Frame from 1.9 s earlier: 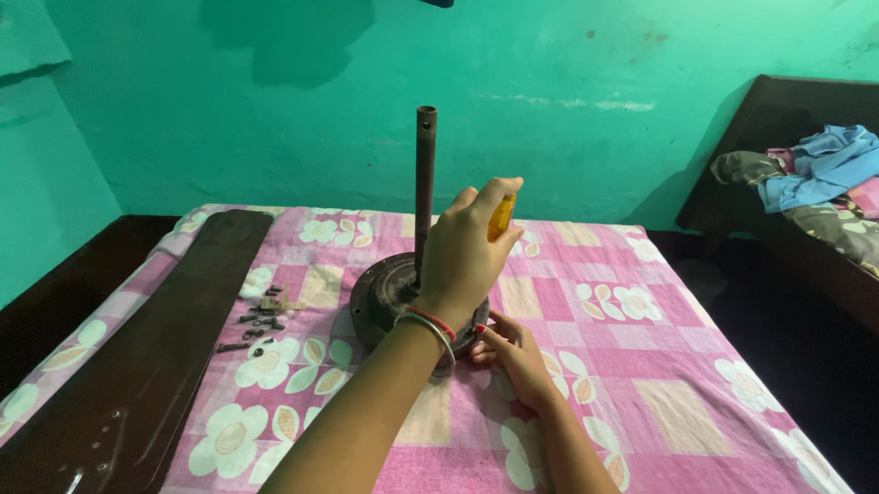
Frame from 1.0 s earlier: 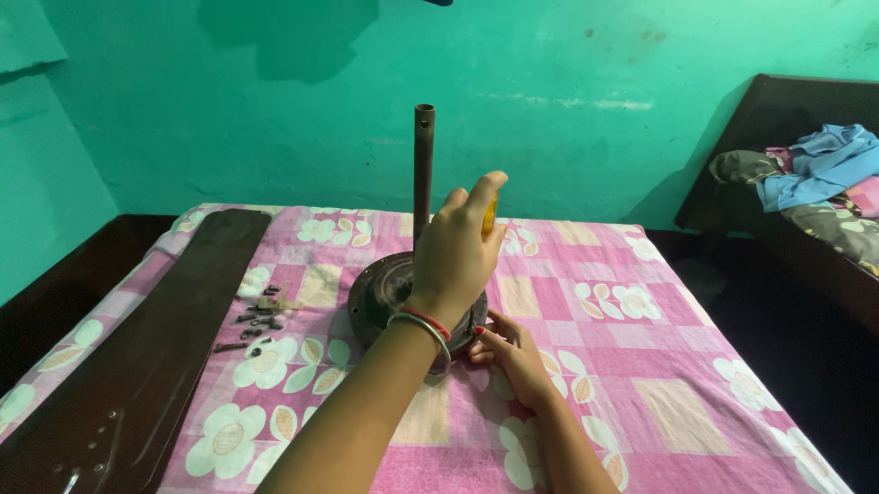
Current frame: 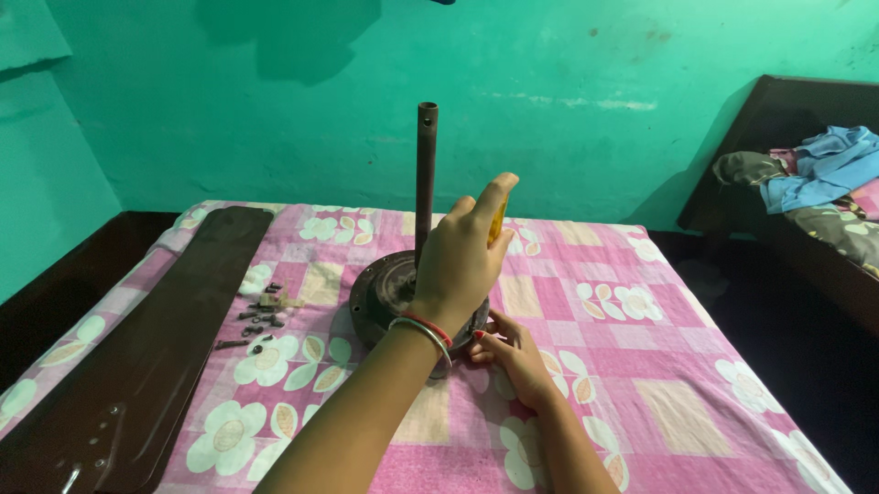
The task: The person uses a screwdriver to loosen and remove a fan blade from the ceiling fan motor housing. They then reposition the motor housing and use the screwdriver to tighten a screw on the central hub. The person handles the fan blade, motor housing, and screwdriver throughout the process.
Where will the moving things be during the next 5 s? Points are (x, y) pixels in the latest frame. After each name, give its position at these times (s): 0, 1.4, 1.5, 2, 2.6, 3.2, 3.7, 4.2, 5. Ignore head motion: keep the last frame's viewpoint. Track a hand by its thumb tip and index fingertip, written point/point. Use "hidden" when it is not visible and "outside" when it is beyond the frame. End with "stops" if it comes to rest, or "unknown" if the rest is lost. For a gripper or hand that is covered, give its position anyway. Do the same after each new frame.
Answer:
yellow-handled screwdriver: (496, 222) (500, 227) (497, 226) (488, 219) (498, 217) (488, 221) (496, 214) (494, 222) (536, 209)
left hand: (512, 230)/(509, 172) (519, 227)/(516, 182) (517, 227)/(513, 181) (500, 225)/(496, 165) (512, 228)/(505, 170) (496, 232)/(497, 171) (500, 223)/(504, 160) (507, 228)/(506, 176) (529, 227)/(525, 187)
right hand: (478, 334)/(475, 306) (488, 322)/(478, 313) stops

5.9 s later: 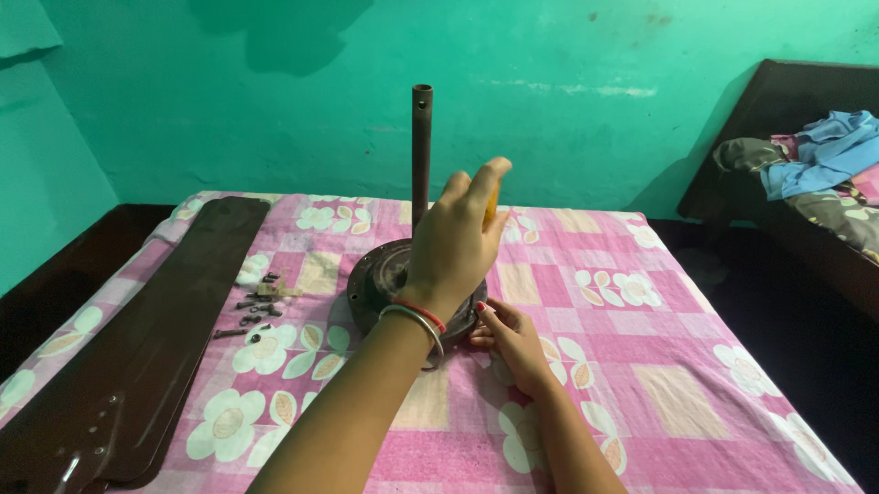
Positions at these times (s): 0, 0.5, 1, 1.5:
yellow-handled screwdriver: (490, 209) (495, 200) (500, 191) (470, 199)
left hand: (504, 212)/(501, 163) (516, 220)/(513, 170) (499, 222)/(489, 152) (482, 214)/(464, 146)

